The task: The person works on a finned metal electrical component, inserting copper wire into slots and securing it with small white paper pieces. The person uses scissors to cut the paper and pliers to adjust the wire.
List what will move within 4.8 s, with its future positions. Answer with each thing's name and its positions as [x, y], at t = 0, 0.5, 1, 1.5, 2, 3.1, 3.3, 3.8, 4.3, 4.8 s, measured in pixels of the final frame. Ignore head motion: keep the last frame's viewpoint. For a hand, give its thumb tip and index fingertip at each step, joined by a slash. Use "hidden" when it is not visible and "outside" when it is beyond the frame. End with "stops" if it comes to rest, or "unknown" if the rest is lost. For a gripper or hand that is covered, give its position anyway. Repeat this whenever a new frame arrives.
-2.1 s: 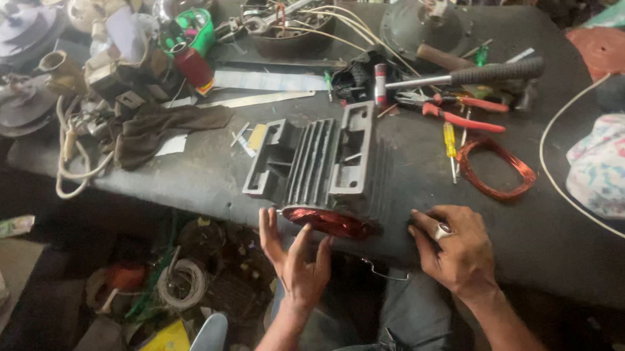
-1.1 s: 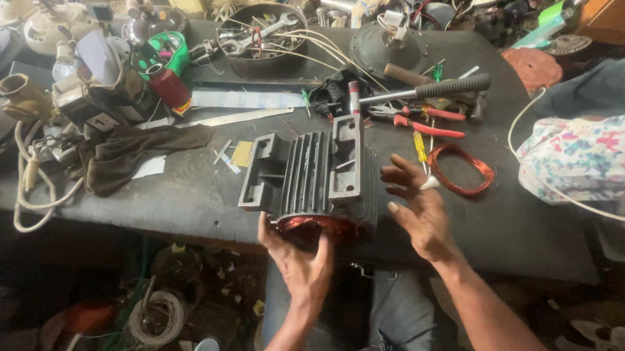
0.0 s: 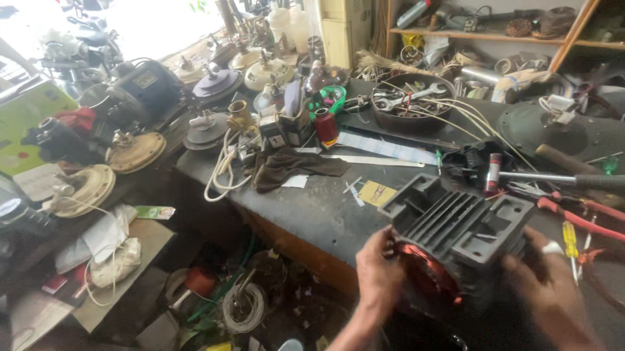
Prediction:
finned metal motor housing: [457, 239] [452, 240] [441, 235] [438, 233] [434, 233] [444, 232] stops
copper wire coil: [605, 278] [605, 278] [605, 278] [605, 278] [605, 278] outside outside outside outside [619, 282]
copper wire coil: [607, 280] [607, 280] [607, 280] [607, 280] [607, 280] [607, 280] [607, 280] outside outside outside
left hand: [404, 251]/[392, 225] [408, 201]/[413, 198] [389, 210]/[395, 212] [383, 200]/[388, 217] [380, 199]/[391, 211] [388, 228]/[370, 214] [423, 263]/[398, 250] [593, 328]/[586, 297] [600, 250]/[596, 226] [563, 255]/[573, 250]
right hand: [508, 256]/[516, 231] [476, 346]/[517, 280] [516, 326]/[561, 283] outside outside [610, 295]/[616, 294] [603, 287]/[612, 286] [614, 283]/outside outside outside

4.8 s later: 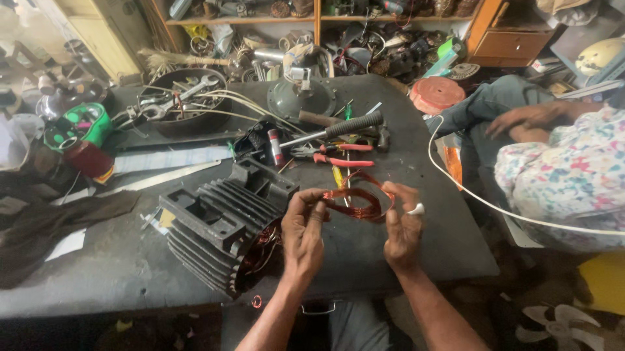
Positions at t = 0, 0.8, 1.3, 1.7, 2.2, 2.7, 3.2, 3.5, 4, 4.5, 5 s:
copper wire coil: [355, 205] [357, 298] [347, 286] [365, 283] [353, 281] [332, 259] [327, 263] [322, 267] [315, 253] [314, 258] [327, 262]
left hand: [322, 202]/[327, 195] [333, 321]/[322, 295] [312, 299]/[325, 293] [347, 298]/[351, 296] [331, 293]/[339, 290] [297, 262]/[316, 264] [287, 251]/[300, 258] [284, 248]/[286, 254] [295, 251]/[294, 255] [291, 251]/[289, 260] [302, 240]/[295, 249]
right hand: [390, 211]/[389, 187] [374, 316]/[366, 304] [331, 329]/[333, 312] [297, 260]/[290, 251] [299, 270]/[289, 259] [342, 281]/[323, 247] [336, 305]/[328, 255] [337, 297]/[343, 269] [298, 258]/[301, 221] [288, 199]/[288, 196] [336, 295]/[343, 268]

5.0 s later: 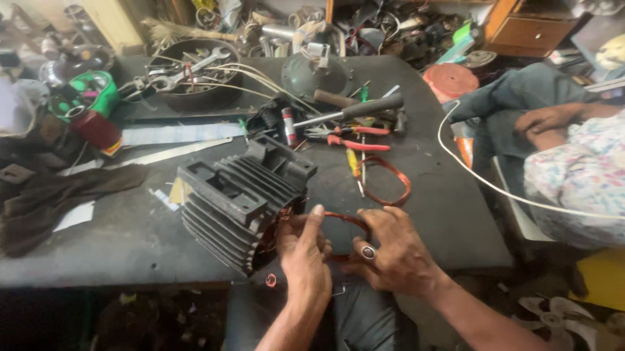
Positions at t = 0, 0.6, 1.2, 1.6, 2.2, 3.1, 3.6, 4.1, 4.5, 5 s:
copper wire coil: [340, 234] [334, 237] [316, 242] [318, 232] [309, 223] [307, 228] [309, 221] [307, 230] stops
left hand: [317, 210]/[309, 219] [316, 207]/[304, 209] [294, 224]/[294, 231] [293, 215]/[292, 221] [290, 226]/[282, 210] [287, 222]/[291, 209] [280, 221]/[292, 213] [270, 220]/[279, 236] [280, 218]/[282, 228] [284, 211]/[299, 209]
right hand: [350, 266]/[358, 241] [343, 257]/[363, 255] [314, 263]/[296, 224] [321, 246]/[322, 208] [327, 231]/[314, 200] [328, 227]/[310, 208] [316, 242]/[315, 225] [316, 237]/[317, 226] [312, 239]/[329, 231] [310, 228]/[303, 210]

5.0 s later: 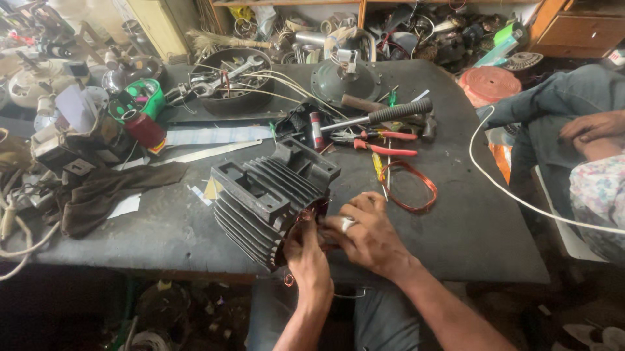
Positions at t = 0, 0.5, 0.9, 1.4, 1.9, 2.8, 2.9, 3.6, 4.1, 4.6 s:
finned metal motor housing: [273, 201] [273, 201] [273, 201] [273, 201] [273, 201] [254, 205] [246, 207] [242, 204] [241, 207] [245, 210]
copper wire coil: [327, 237] [328, 236] [320, 233] [329, 224] [313, 235] [291, 231] [284, 237] [279, 232] [278, 236] [280, 237]
left hand: [307, 218]/[321, 217] [299, 220]/[309, 224] [299, 218]/[307, 214] [318, 229]/[310, 218] [194, 239]/[183, 226] [212, 209]/[230, 208] [220, 208]/[237, 209] [221, 177]/[234, 178] [215, 187]/[230, 182] [224, 225]/[228, 195]
right hand: [331, 236]/[325, 218] [342, 252]/[351, 222] [329, 261]/[327, 247] [334, 241]/[335, 235] [322, 251]/[321, 243] [303, 240]/[302, 233] [304, 237]/[301, 226] [303, 244]/[303, 244] [312, 241]/[306, 233] [304, 255]/[297, 230]

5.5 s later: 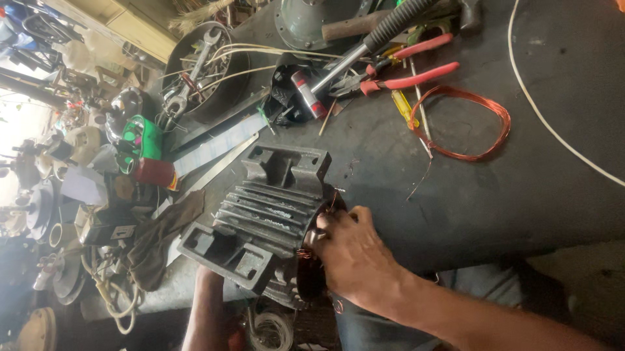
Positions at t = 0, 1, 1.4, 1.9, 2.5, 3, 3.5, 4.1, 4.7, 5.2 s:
finned metal motor housing: [262, 222] hidden hidden hidden hidden hidden hidden hidden [288, 212] [286, 214]
copper wire coil: [307, 251] [306, 256] [303, 259] [305, 259] [300, 260] [299, 256] [303, 251] [315, 244] [323, 227] [319, 229]
right hand: [328, 261]/[315, 247] [324, 253]/[310, 242] [323, 255]/[311, 248] [319, 259]/[313, 248] [314, 259]/[306, 254] [320, 258]/[303, 253] [326, 251]/[304, 244] [315, 251]/[309, 245] [312, 251]/[310, 240] [314, 258]/[301, 247]

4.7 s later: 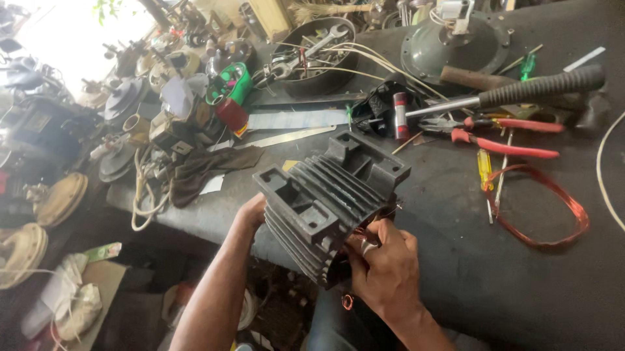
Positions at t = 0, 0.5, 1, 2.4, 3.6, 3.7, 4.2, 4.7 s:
finned metal motor housing: [329, 207] [327, 207] [327, 207] [302, 210] [317, 202] [321, 202] [326, 204] [326, 203]
copper wire coil: [358, 235] [356, 234] [352, 237] [342, 239] [357, 224] [360, 224] [360, 230] [364, 225]
left hand: [299, 210]/[308, 193] [302, 209]/[310, 189] [301, 206]/[306, 193] [278, 202]/[286, 185] [295, 207]/[301, 194] [297, 209]/[302, 194] [305, 210]/[310, 192] [300, 199]/[299, 180]
right hand: [347, 247]/[351, 237] [348, 254]/[342, 238] [348, 250]/[349, 237] [347, 244]/[344, 242] [348, 247]/[357, 244] [351, 245]/[360, 243] [353, 257]/[346, 244] [357, 263]/[347, 248]

